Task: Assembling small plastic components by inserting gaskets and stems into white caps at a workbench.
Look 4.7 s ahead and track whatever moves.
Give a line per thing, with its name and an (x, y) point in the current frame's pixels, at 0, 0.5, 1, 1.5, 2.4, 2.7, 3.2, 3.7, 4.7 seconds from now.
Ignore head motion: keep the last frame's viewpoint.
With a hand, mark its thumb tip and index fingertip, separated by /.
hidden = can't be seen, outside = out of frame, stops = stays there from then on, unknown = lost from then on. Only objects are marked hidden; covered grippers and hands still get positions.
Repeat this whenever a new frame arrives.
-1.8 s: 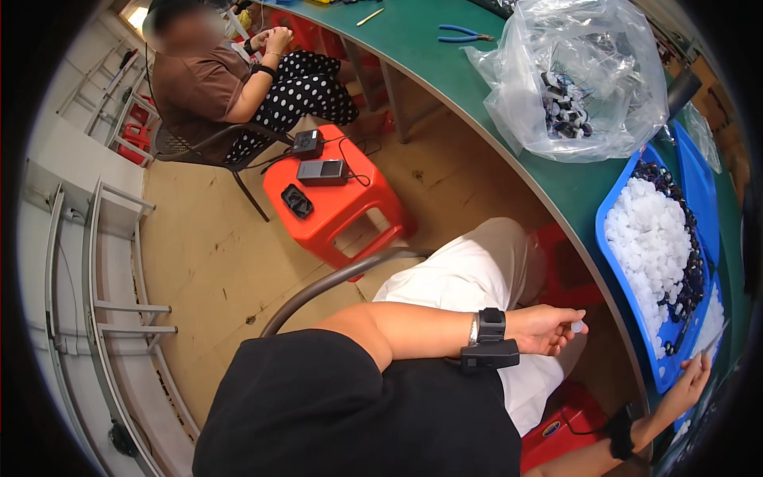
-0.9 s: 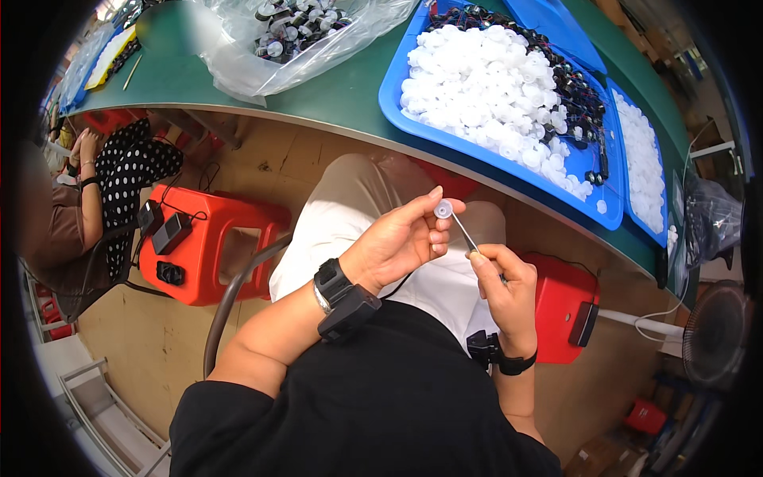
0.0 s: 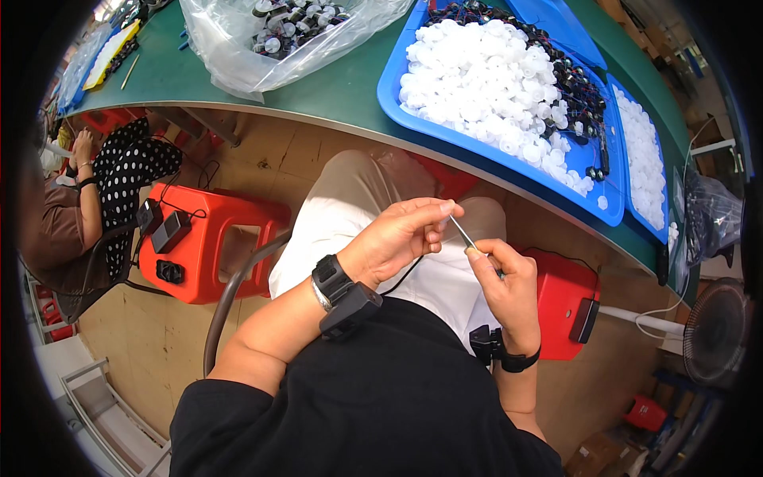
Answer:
white plastic cap: (446, 210) (446, 215) (440, 208) (445, 211) (428, 202) (449, 219) (448, 219) (449, 219) (454, 226)
metal tweezers: (466, 236) (461, 240) (609, 141) (596, 156) stops
black round component with wires: hidden hidden hidden (500, 249) (494, 255) (492, 257) (492, 259) (492, 259) (483, 257)
left hand: (445, 201)/(460, 214) (447, 210)/(455, 221) (436, 191)/(453, 207) (438, 194)/(461, 209) (424, 185)/(444, 201) (438, 196)/(462, 215) (441, 200)/(462, 215) (441, 201)/(461, 215) (450, 212)/(465, 222)
right hand: (473, 254)/(475, 252) (467, 249)/(474, 251) (605, 162)/(608, 164) (475, 245)/(486, 232) (475, 229)/(473, 232) (469, 234)/(474, 237) (470, 237)/(474, 240) (469, 235)/(474, 238) (463, 235)/(467, 236)

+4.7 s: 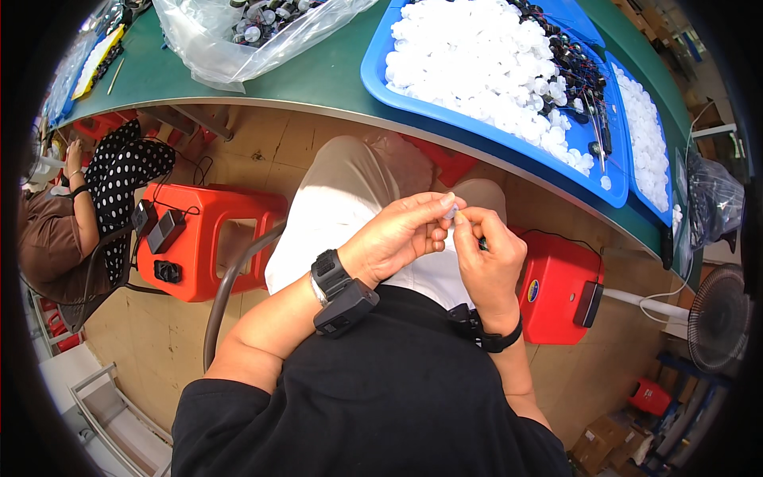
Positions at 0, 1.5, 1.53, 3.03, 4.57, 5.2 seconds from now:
white plastic cap: (451, 210) (450, 211) (450, 211) (467, 216) (484, 216) (468, 207)
black round component with wires: (483, 242) (476, 229) (477, 229) hidden (472, 217) (464, 211)
left hand: (446, 195)/(462, 205) (442, 191)/(460, 206) (443, 192)/(461, 206) (458, 216)/(468, 205) (475, 227)/(476, 215) (451, 196)/(468, 208)
right hand: (461, 219)/(466, 220) (461, 220)/(467, 220) (461, 220)/(467, 220) (478, 209)/(483, 211) (484, 210)/(483, 218) (452, 218)/(466, 190)

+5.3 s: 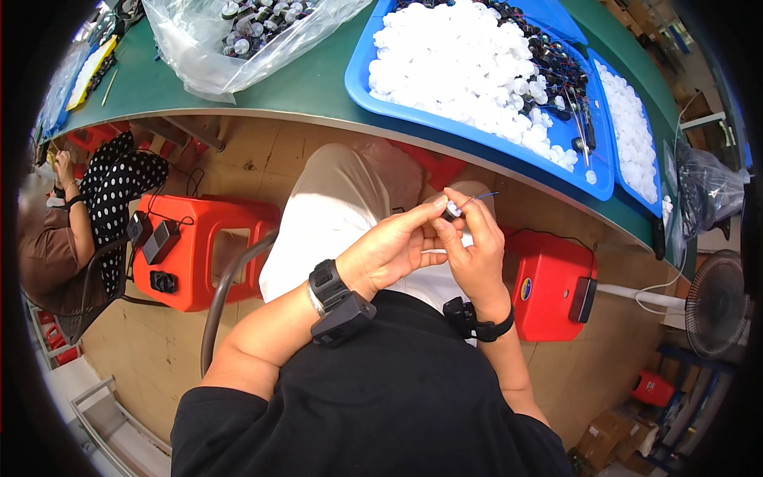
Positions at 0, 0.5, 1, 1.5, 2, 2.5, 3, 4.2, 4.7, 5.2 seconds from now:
white plastic cap: hidden hidden hidden hidden hidden hidden (440, 202) (427, 208) (426, 209) (436, 209)
black round component with wires: hidden (590, 145) (605, 140) (615, 137) (571, 178) hidden hidden (474, 245) stops
left hand: (437, 198)/(457, 209) (434, 179)/(455, 201) outside (459, 95)/(451, 85) (474, 91)/(466, 81) (484, 133)/(492, 132) (426, 188)/(442, 191) (422, 175)/(433, 208) (419, 175)/(436, 208) (425, 185)/(446, 206)
right hand: (437, 220)/(450, 193) (448, 221)/(477, 184) (595, 152)/(598, 150) (614, 147)/(613, 138) (587, 158)/(586, 128) (532, 199)/(526, 190) (463, 221)/(467, 221) (450, 224)/(452, 225) (449, 224)/(452, 226) (452, 219)/(453, 216)

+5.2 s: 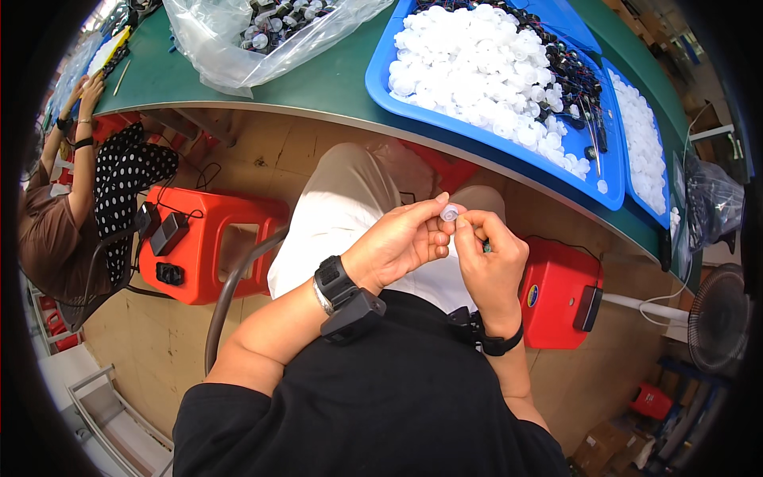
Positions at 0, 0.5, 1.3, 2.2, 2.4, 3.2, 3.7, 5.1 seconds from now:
black round component with wires: (486, 246) (480, 247) (486, 246) (480, 245) (481, 245) (476, 237) (474, 231) (475, 222)

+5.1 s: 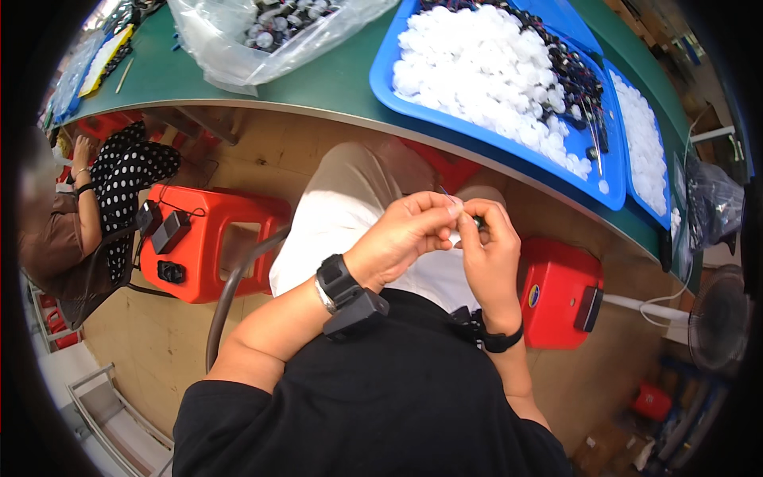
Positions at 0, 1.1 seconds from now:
white plastic cap: (457, 207) (482, 215)
left hand: (453, 206)/(461, 209) (481, 223)/(477, 202)
right hand: (464, 216)/(465, 212) (493, 208)/(492, 209)

